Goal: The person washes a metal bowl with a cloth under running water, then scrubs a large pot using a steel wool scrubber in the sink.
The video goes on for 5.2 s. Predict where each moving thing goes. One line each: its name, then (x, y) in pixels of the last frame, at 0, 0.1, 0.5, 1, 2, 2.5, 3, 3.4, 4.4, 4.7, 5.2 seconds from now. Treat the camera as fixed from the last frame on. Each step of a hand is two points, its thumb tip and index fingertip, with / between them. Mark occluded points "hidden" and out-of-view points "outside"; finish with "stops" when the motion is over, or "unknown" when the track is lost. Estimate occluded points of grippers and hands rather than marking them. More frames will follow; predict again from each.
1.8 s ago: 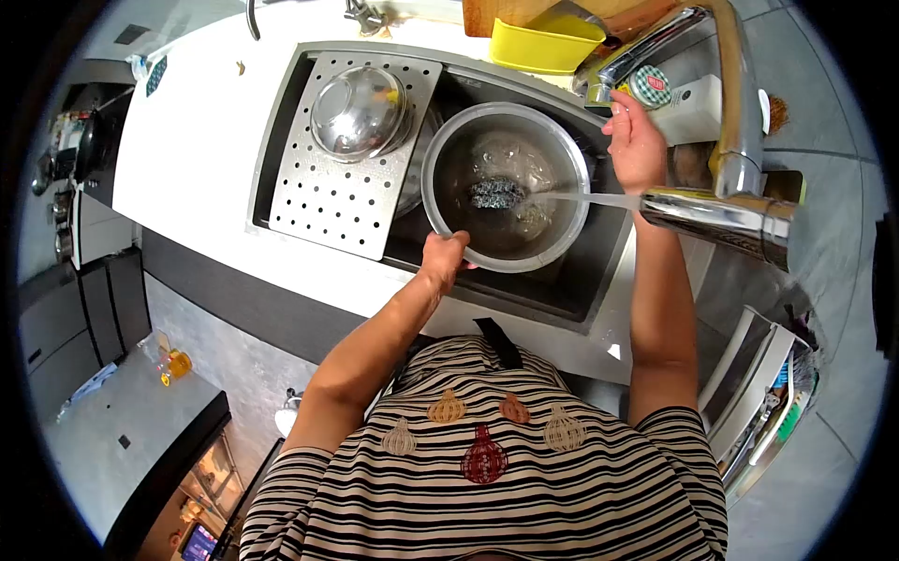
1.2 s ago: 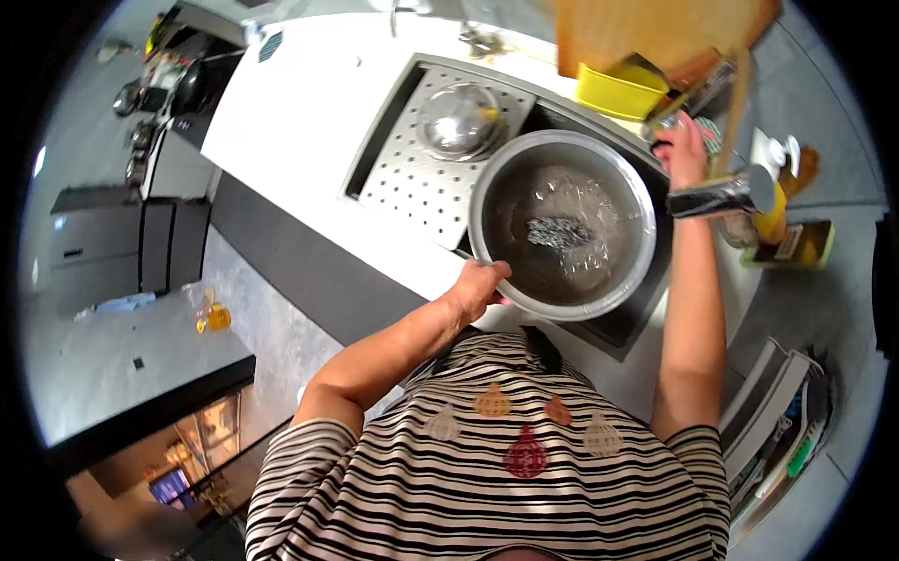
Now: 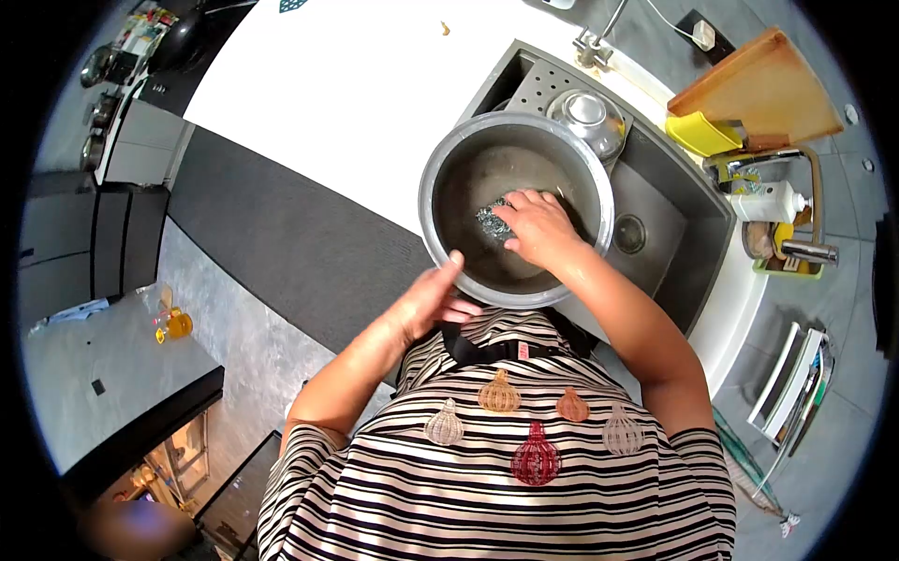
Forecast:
steel wool scrubber: (496, 219) (499, 221) (483, 236) (452, 217) (495, 166) (494, 170) (462, 215) (471, 175) (462, 199) (502, 156) (481, 170)
left hand: (457, 255)/(472, 273) (431, 235)/(436, 241) (446, 220)/(446, 209) (450, 235)/(454, 230) (447, 235)/(450, 227) (448, 233)/(447, 223) (451, 231)/(449, 222) (450, 233)/(448, 221) (451, 236)/(446, 214) (455, 234)/(452, 215) (454, 227)/(452, 212)
right hand: (512, 235)/(503, 215) (515, 236)/(504, 213) (480, 253)/(483, 234) (451, 228)/(454, 214) (497, 159)/(509, 152) (498, 163)/(515, 155) (460, 226)/(459, 212) (469, 163)/(480, 162) (458, 196)/(467, 186) (519, 139)/(524, 143) (492, 149)/(496, 155)

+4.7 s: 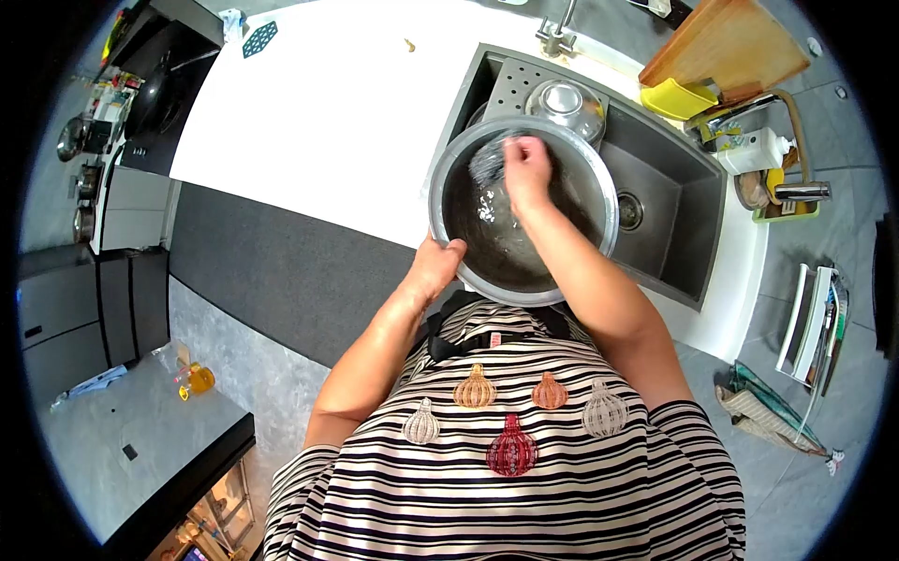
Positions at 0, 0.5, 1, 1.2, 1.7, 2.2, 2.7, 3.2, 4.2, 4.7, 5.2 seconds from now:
steel wool scrubber: (490, 160) (473, 177) (482, 190) (466, 202) (474, 189) (485, 173) (459, 215) (467, 181) (465, 196) (469, 198) (514, 174)
right hand: (504, 140)/(510, 144) (480, 155)/(485, 160) (479, 210)/(485, 196) (465, 211)/(467, 190) (472, 178)/(483, 166) (483, 160)/(495, 154) (462, 229)/(455, 216) (466, 166)/(476, 160) (463, 195)/(468, 182) (465, 214)/(471, 189) (507, 165)/(518, 162)

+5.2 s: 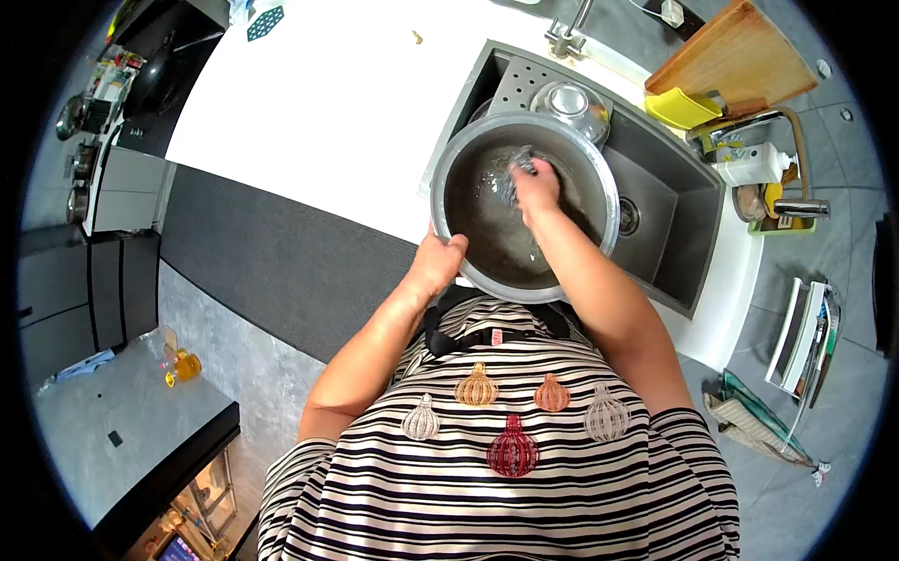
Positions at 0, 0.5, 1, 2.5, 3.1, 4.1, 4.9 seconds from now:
steel wool scrubber: (515, 173) (510, 152) (516, 170) (503, 162) (486, 207) (481, 228) (504, 165)
left hand: (460, 236)/(453, 223) (462, 236)/(458, 227) (462, 238)/(452, 217) (463, 238)/(459, 227) (460, 199)/(462, 196) (457, 216)/(442, 186) (453, 219)/(440, 189)
right hand: (509, 163)/(520, 160) (512, 137)/(521, 135) (511, 165)/(526, 156) (505, 156)/(516, 149) (489, 214)/(488, 193) (490, 237)/(487, 223) (502, 147)/(511, 151)

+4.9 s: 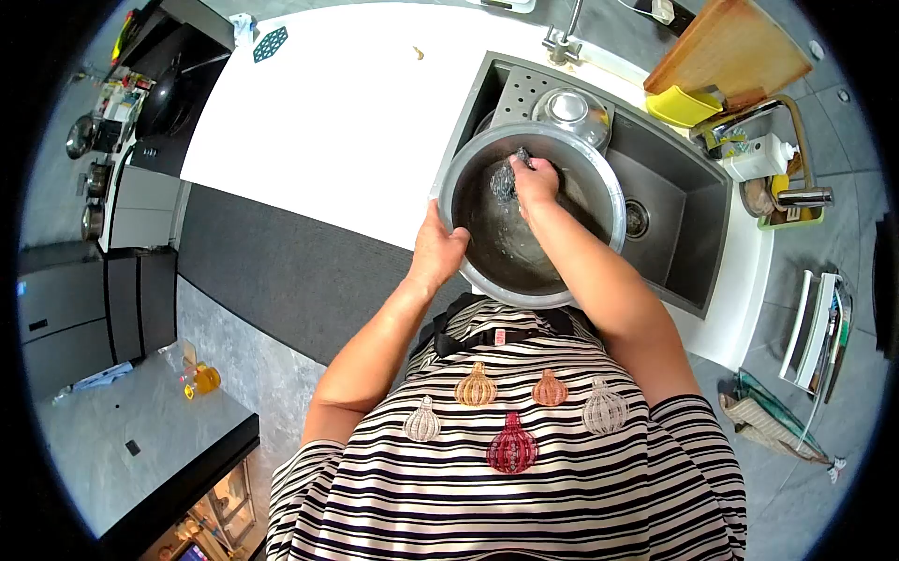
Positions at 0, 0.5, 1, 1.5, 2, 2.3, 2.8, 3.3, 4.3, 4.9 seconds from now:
steel wool scrubber: (508, 175) (484, 217) (473, 194) (510, 159) (474, 201) (507, 165) (507, 227) (517, 168) (500, 228) (489, 190)
right hand: (505, 157)/(515, 160) (484, 227)/(486, 210) (466, 191)/(477, 180) (512, 144)/(522, 141) (468, 199)/(478, 188) (509, 158)/(515, 158) (499, 223)/(507, 207) (519, 162)/(526, 162) (502, 234)/(499, 217) (487, 203)/(496, 184)

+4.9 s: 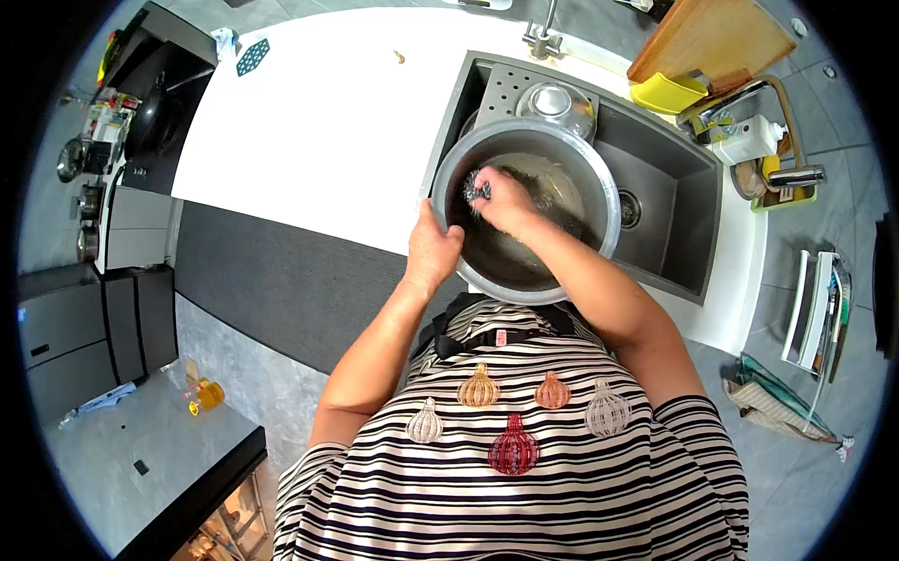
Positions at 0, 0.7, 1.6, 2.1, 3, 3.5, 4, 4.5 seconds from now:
steel wool scrubber: (476, 189) (463, 189) (486, 221) (456, 188) (507, 219) (486, 185) (492, 181) (490, 209)
left hand: (451, 228)/(432, 203) (452, 228)/(434, 201) (454, 194)/(439, 191) (460, 213)/(461, 210) (487, 262)/(473, 245) (465, 233)/(458, 206) stops
right hand: (475, 203)/(482, 183) (472, 201)/(474, 186) (499, 227)/(497, 211) (466, 188)/(458, 163) (521, 230)/(519, 207) (483, 183)/(491, 170) (490, 181)/(500, 168) (503, 220)/(500, 206)

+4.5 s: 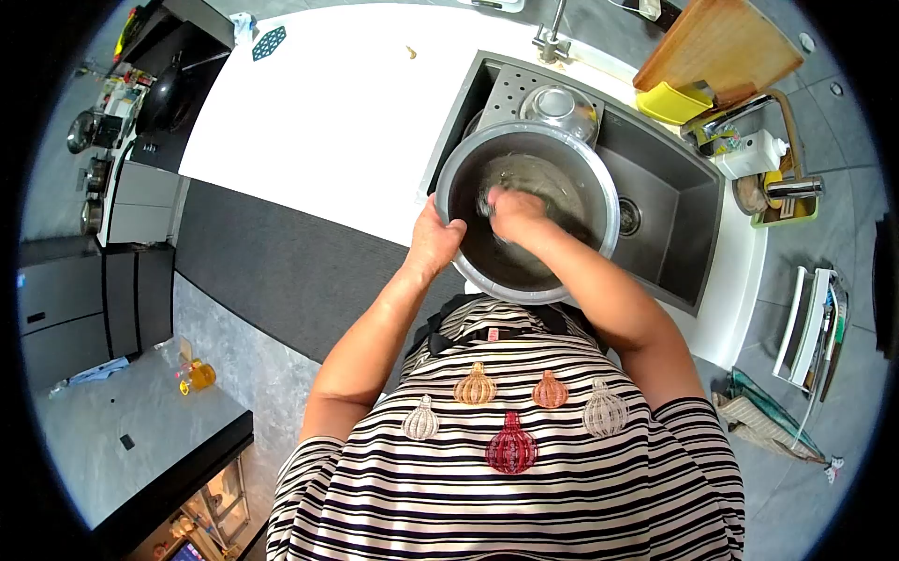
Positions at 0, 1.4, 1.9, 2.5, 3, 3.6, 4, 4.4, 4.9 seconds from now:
steel wool scrubber: (487, 203) (492, 176) (470, 202) (517, 170) (481, 182) (484, 188) (483, 186) (478, 191) (508, 164)
right hand: (499, 216)/(497, 202) (493, 177)/(506, 159) (472, 208)/(469, 189) (514, 161)/(525, 159) (479, 174)/(488, 162) (482, 181)/(491, 178) (483, 179)/(490, 171) (478, 186)/(486, 175) (510, 157)/(520, 150)

